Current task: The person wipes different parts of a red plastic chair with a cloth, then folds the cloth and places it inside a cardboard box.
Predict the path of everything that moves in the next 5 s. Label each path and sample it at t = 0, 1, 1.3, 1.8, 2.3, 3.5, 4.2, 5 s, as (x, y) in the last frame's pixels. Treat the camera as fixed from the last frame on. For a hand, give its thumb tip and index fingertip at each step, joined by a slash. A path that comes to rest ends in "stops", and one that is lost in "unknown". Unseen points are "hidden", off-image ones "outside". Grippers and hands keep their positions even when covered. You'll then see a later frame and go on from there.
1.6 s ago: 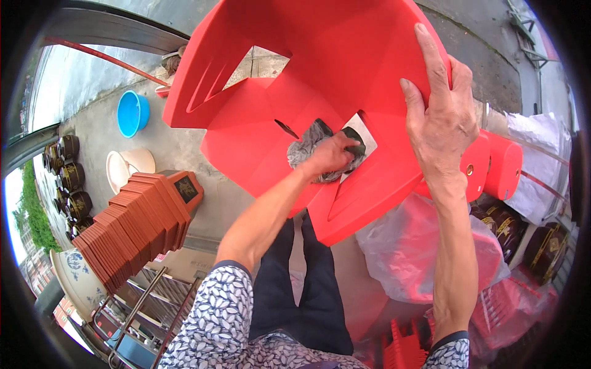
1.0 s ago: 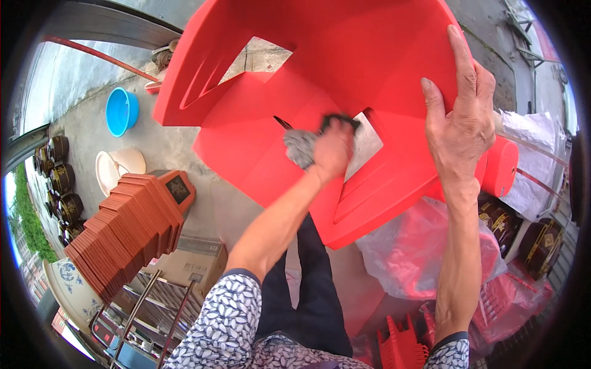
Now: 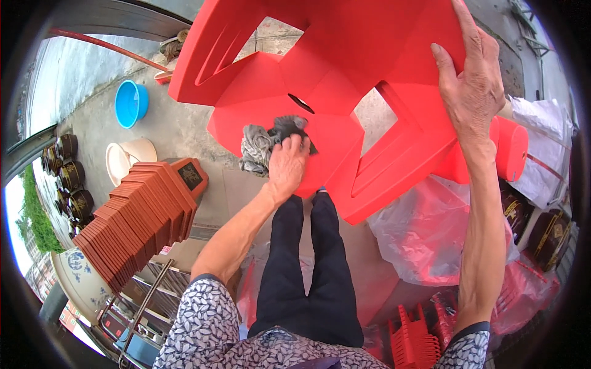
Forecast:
grey striped cloth: (270, 145) (261, 120) (250, 123) (255, 124) (259, 126) (267, 129) (263, 125) (308, 136)
left hand: (302, 159)/(306, 140) (234, 120)/(232, 108) (283, 152)/(286, 139) (301, 144)/(303, 131) (297, 154)/(305, 138) (298, 147)/(302, 134) (298, 146)/(301, 132) (331, 164)/(343, 154)
right hand: (449, 50)/outside (446, 49)/outside (446, 46)/outside (448, 47)/outside (450, 49)/(464, 2) (447, 49)/(464, 2) (449, 48)/(468, 2) (453, 50)/(472, 3)

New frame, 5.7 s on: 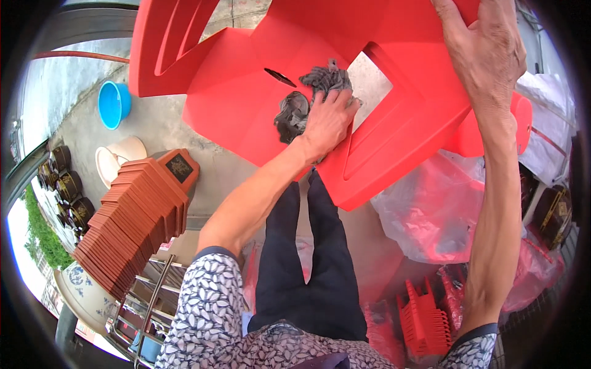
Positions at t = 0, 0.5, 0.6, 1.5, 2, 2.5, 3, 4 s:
grey striped cloth: (309, 100) (290, 135) (317, 157) (300, 147) (240, 131) (234, 69) (225, 132) (232, 132)
left hand: (345, 117)/(354, 105) (302, 164)/(315, 147) (336, 126)/(345, 107) (305, 158)/(299, 146) (270, 145)/(274, 123) (252, 54)/(251, 30) (206, 118)/(197, 103) (278, 119)/(281, 104)

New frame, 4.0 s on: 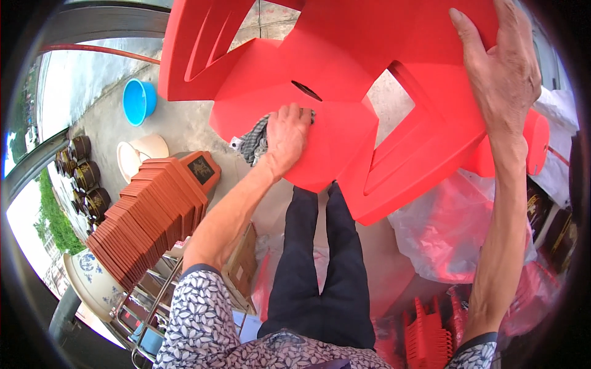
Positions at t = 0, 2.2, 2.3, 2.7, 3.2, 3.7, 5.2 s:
grey striped cloth: (260, 138) (250, 119) (259, 120) (302, 154) (311, 158) (320, 166) (331, 160)
left hand: (305, 130)/(309, 115) (261, 119)/(251, 92) (275, 123)/(268, 96) (312, 146)/(317, 126) (325, 147)/(318, 128) (330, 152)/(317, 132) (328, 143)/(317, 127)

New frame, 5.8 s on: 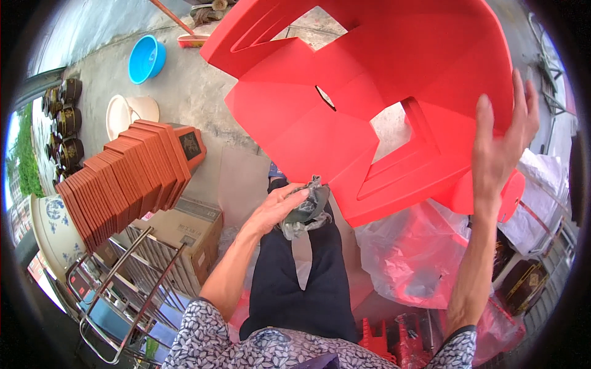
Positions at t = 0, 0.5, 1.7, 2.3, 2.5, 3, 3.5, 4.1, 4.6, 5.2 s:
grey striped cloth: (305, 208) (283, 206) (301, 151) (300, 154) (298, 151) (300, 152) (301, 153) (299, 150) (297, 149) (303, 150)
left hand: (304, 196)/(307, 191) (264, 209)/(272, 192) (281, 156)/(269, 140) (280, 152)/(272, 139) (282, 154)/(273, 141) (283, 152)/(274, 139) (284, 154)/(275, 141) stops
right hand: (476, 102)/(500, 70) (313, 189)/(309, 187) (324, 157)/(329, 134) (325, 167)/(329, 140) (327, 160)/(329, 133) (331, 164)/(331, 142) (329, 158)/(335, 148) (333, 136)/(336, 136) (331, 135)/(335, 135) (336, 132)/(340, 133)

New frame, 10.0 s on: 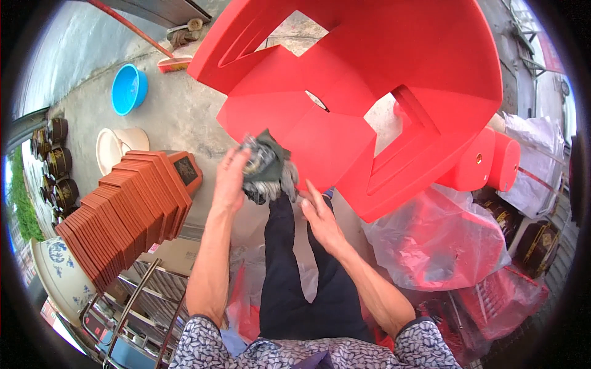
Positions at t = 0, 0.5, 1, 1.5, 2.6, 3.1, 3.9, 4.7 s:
grey striped cloth: (267, 168) (295, 157) (294, 131) (317, 160) (301, 203) (266, 127) (311, 102) (270, 114)
left hand: (248, 148)/(251, 140) (324, 150)/(320, 132) (288, 117)/(285, 108) (306, 143)/(307, 130) (299, 177)/(306, 174) (262, 137)/(243, 110) (284, 108)/(302, 86) (269, 137)/(259, 109)
right hand: (303, 206)/(305, 188) (399, 172)/(443, 159) unknown

